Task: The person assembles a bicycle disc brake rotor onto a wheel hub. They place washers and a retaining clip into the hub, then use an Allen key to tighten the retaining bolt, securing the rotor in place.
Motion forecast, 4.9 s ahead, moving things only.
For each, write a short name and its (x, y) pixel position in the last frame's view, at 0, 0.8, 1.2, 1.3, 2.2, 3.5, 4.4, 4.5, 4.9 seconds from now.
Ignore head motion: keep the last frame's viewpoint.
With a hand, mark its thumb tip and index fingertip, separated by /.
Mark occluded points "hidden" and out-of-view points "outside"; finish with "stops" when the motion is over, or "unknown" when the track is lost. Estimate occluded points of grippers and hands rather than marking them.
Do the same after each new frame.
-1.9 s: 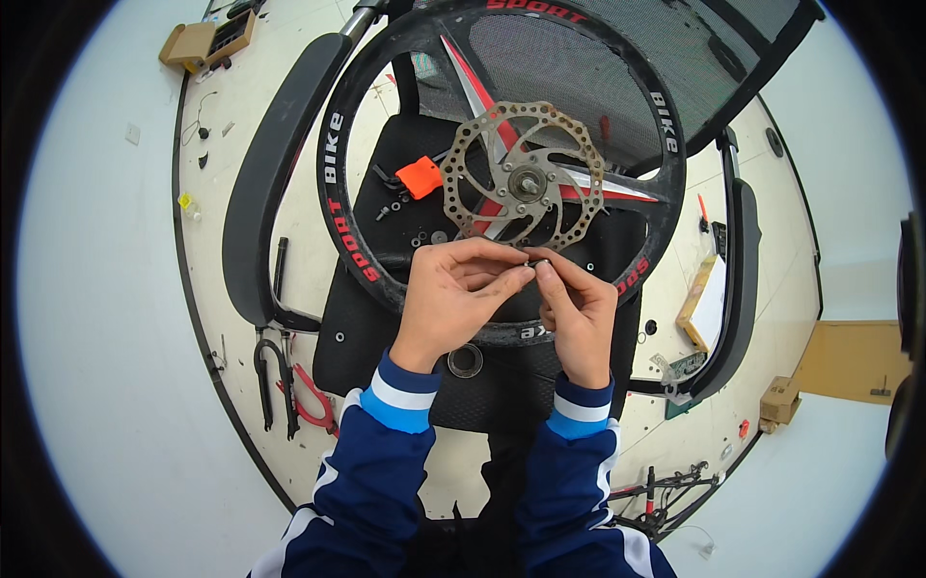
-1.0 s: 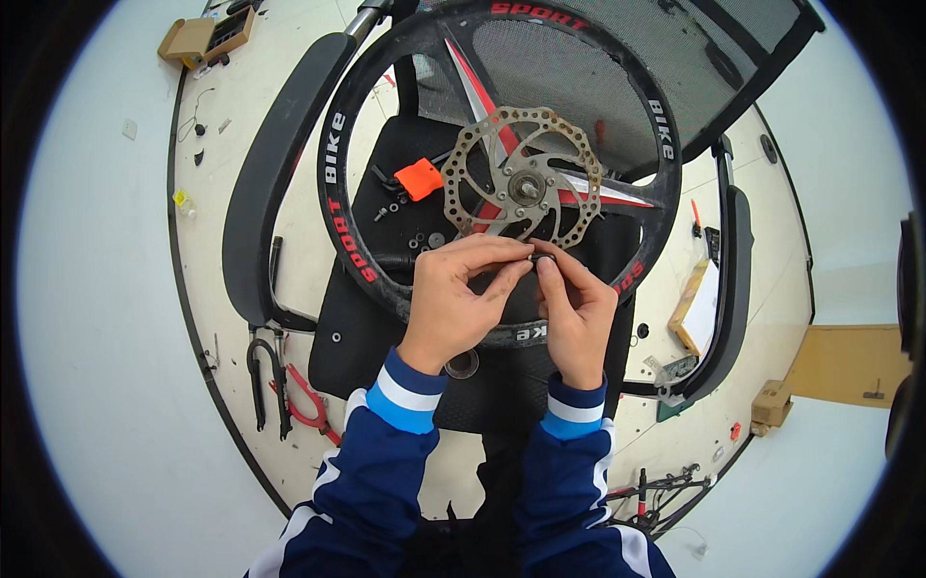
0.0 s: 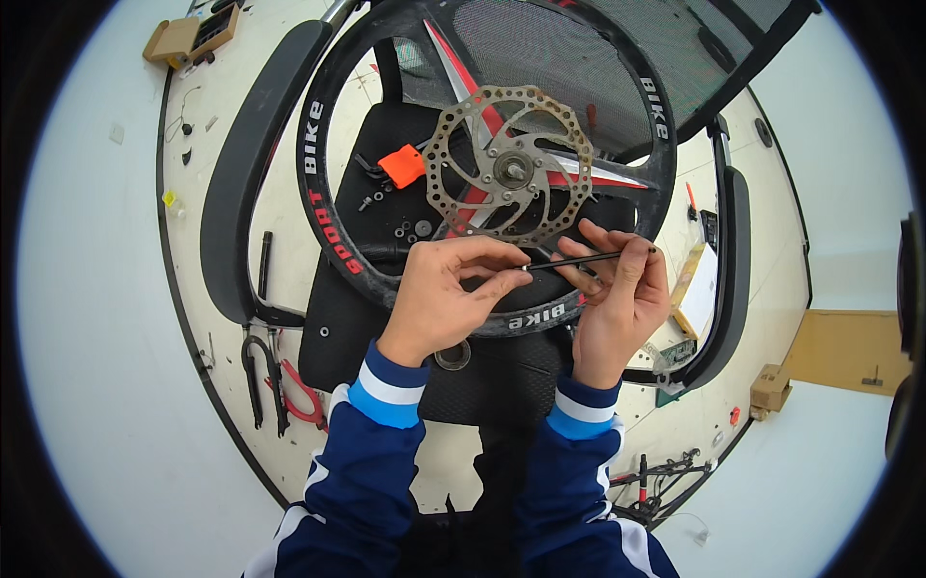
black L-shaped Allen key: (593, 259) (600, 188) (589, 170) (589, 170) (586, 175) (583, 168) (594, 163) stops
small rotor bolt: (524, 267) (529, 161) (530, 151) (524, 151) (531, 145) (524, 148) (530, 144) stops
left hand: (518, 276)/(524, 259) (522, 176)/(535, 144) (519, 162)/(529, 134) (515, 161)/(527, 135) (506, 162)/(518, 140) (507, 160)/(516, 133) (526, 153)/(527, 135) (526, 154)/(528, 136) (518, 152)/(522, 134)
right hand: (640, 240)/(610, 236) (574, 181)/(572, 161) (555, 165)/(559, 147) (554, 167)/(557, 151) (552, 165)/(555, 151) (546, 156)/(559, 146) (571, 151)/(572, 139) stops

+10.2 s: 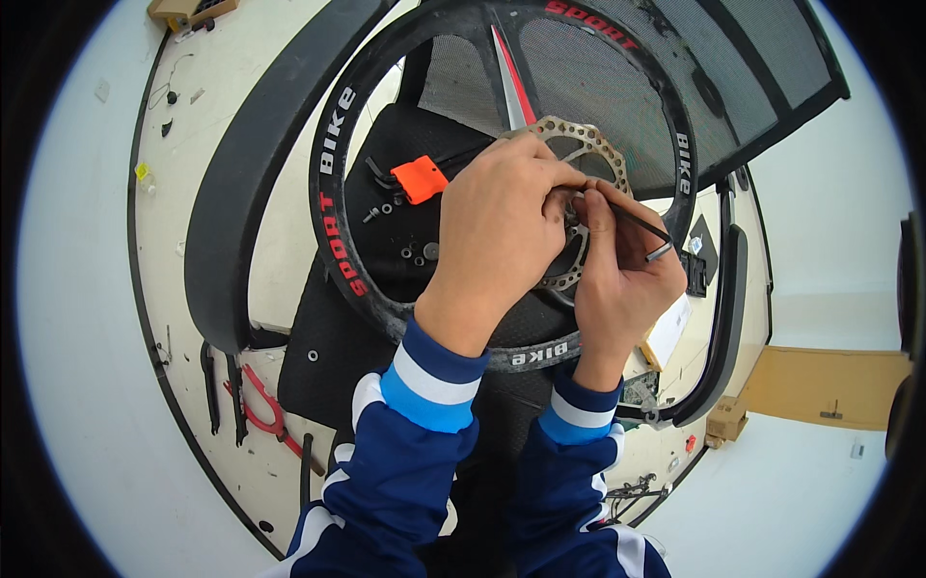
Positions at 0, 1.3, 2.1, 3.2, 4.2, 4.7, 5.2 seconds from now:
black L-shaped Allen key: (635, 218) (633, 222) (640, 198) (627, 185) (635, 167) (618, 249) (609, 211)
left hand: (559, 191)/(571, 175) (556, 194)/(579, 170) (609, 198)/(638, 165) (618, 194)/(641, 175) (612, 179)/(628, 161) (609, 268)/(612, 249) (562, 349)/(559, 337)
right hand: (590, 198)/(600, 183) (586, 193)/(600, 185) (592, 204)/(606, 183) (582, 193)/(595, 170) (584, 186)/(595, 168) (601, 289)/(604, 258) (616, 243)/(625, 236)

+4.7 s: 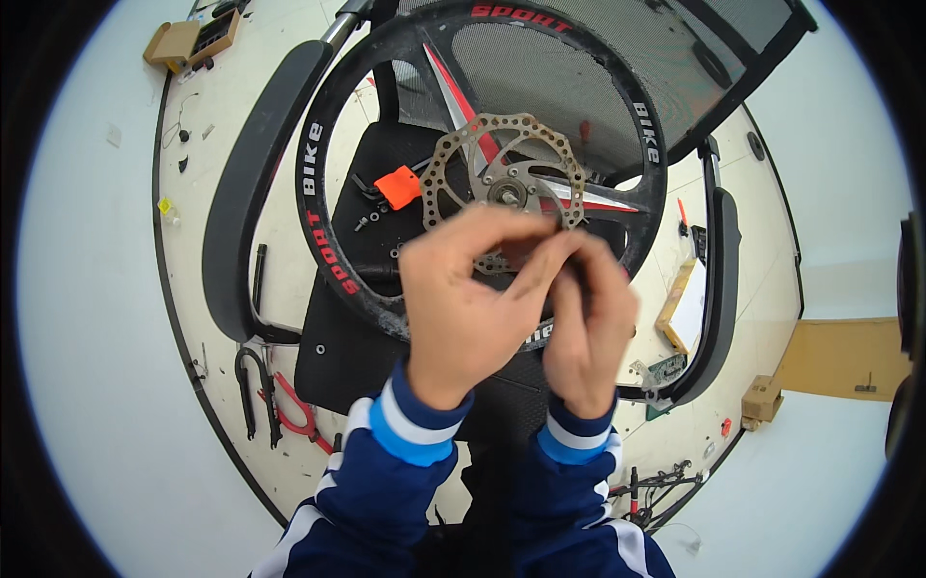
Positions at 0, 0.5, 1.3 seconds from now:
black L-shaped Allen key: (561, 224) (572, 191) (571, 187)
left hand: (551, 243)/(549, 225) (540, 329)/(536, 318) (549, 332)/(546, 322)
right hand: (554, 265)/(553, 235) (583, 222)/(591, 213) (588, 197)/(589, 191)

